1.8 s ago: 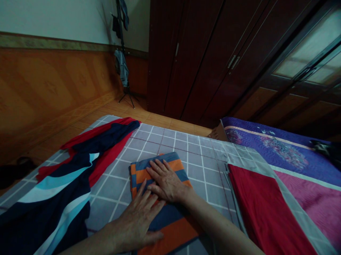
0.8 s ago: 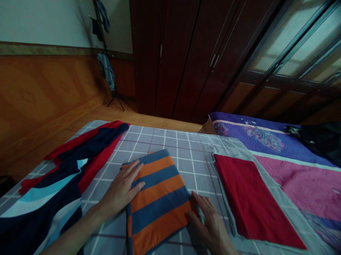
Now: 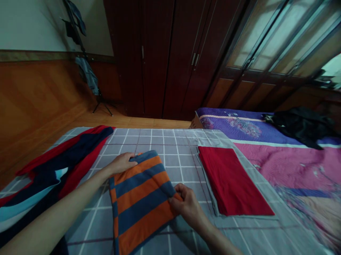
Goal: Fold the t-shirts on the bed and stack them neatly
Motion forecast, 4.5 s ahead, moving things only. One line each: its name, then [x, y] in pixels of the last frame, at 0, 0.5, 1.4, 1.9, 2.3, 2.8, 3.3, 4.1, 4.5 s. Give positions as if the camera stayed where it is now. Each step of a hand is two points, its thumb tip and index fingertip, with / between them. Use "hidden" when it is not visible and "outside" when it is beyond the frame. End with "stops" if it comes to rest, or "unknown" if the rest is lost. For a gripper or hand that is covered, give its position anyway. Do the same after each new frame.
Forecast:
orange and blue striped t-shirt: [142, 200] [192, 193] [238, 181] [205, 167] stops
navy t-shirt with light blue trim: [37, 195] [37, 195] [37, 195] [37, 195] [37, 195] outside outside [22, 227] [57, 199]
left hand: [137, 162]/[137, 162] [172, 155]/[172, 154] [204, 155]/[204, 148] [133, 154]/[135, 143] [87, 158]/[79, 149] [67, 155]/[69, 154] [98, 161]/[101, 156] [104, 163]/[107, 162] [122, 205]/[133, 188]
right hand: [169, 199]/[173, 197] [219, 201]/[219, 200] [263, 196]/[262, 195] [228, 198]/[223, 183] unknown

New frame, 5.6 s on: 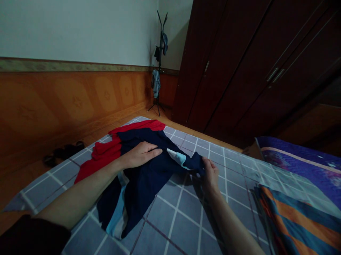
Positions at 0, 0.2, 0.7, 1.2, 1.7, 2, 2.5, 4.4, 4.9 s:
navy t-shirt with light blue trim: [145, 177] [145, 177] [140, 173] [140, 164] [140, 178] [143, 187] [187, 173] [255, 111] [189, 203]
left hand: [162, 151]/[153, 159] [164, 153]/[155, 160] [153, 133]/[153, 139] [145, 126]/[143, 134] [159, 146]/[157, 152] [168, 167]/[175, 160] [168, 210]/[175, 188] unknown
right hand: [203, 158]/[200, 159] [195, 160]/[193, 155] [181, 166]/[176, 166] [200, 156]/[197, 161] [191, 159]/[194, 153] [173, 172]/[173, 174] [233, 148]/[233, 153] unknown

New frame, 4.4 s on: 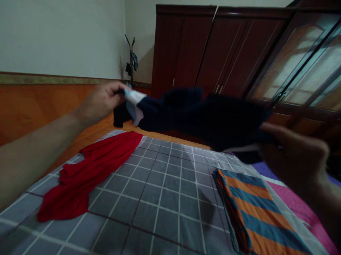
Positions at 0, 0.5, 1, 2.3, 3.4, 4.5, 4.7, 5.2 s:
navy t-shirt with light blue trim: [192, 119] [167, 194] [163, 200] [164, 186] [166, 189] [162, 190] stops

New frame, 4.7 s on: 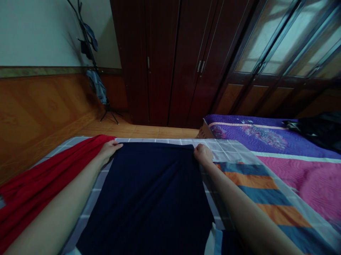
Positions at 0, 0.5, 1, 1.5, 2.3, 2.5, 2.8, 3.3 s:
navy t-shirt with light blue trim: [151, 202] [151, 202] [155, 202] [156, 203] [154, 215] [154, 215] [154, 215] [155, 222]
left hand: [125, 145]/[121, 146] [122, 144]/[122, 143] [119, 143]/[117, 138] [119, 145]/[118, 140] [133, 157]/[132, 147] [123, 193]/[129, 174] outside outside
right hand: [197, 148]/[197, 149] [194, 148]/[194, 149] [195, 143]/[195, 144] [192, 146]/[193, 148] [179, 152]/[182, 143] [181, 152]/[184, 143] [184, 165]/[186, 160] [220, 219]/[222, 224]

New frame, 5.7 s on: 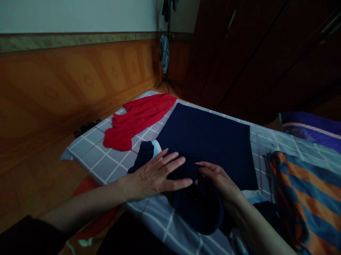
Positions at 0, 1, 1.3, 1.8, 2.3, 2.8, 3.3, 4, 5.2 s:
left hand: [168, 179]/[187, 181] [142, 159]/[139, 162] [142, 162]/[139, 163] [144, 158]/[142, 156] [137, 152]/[140, 144] [152, 166]/[168, 163] [147, 176]/[159, 163] [136, 172]/[145, 170] [153, 138]/[159, 139]

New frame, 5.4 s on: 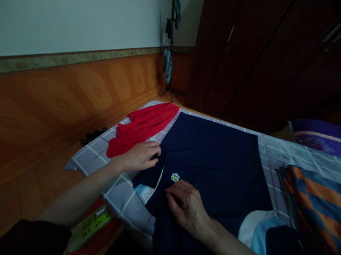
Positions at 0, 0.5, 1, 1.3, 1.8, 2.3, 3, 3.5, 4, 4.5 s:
navy t-shirt with light blue trim: [210, 177] [210, 178] [212, 181] [212, 181] [212, 181] [212, 181] [212, 181] [212, 181] [211, 147] [211, 148]
left hand: [155, 160]/[159, 158] [140, 178]/[147, 179] [159, 176]/[168, 162] [164, 185]/[174, 166] [172, 206]/[190, 189] [174, 171]/[180, 154] [191, 127]/[187, 119] [187, 122]/[185, 115] [185, 120]/[184, 115] [185, 119]/[185, 117]
right hand: [170, 195]/[164, 197] [169, 195]/[165, 199] [170, 195]/[164, 198] [169, 197]/[165, 199] [202, 252]/[197, 236] [275, 250]/[271, 232] [300, 229]/[296, 211] [244, 137]/[253, 134] [259, 135]/[260, 138] [255, 135]/[257, 138]

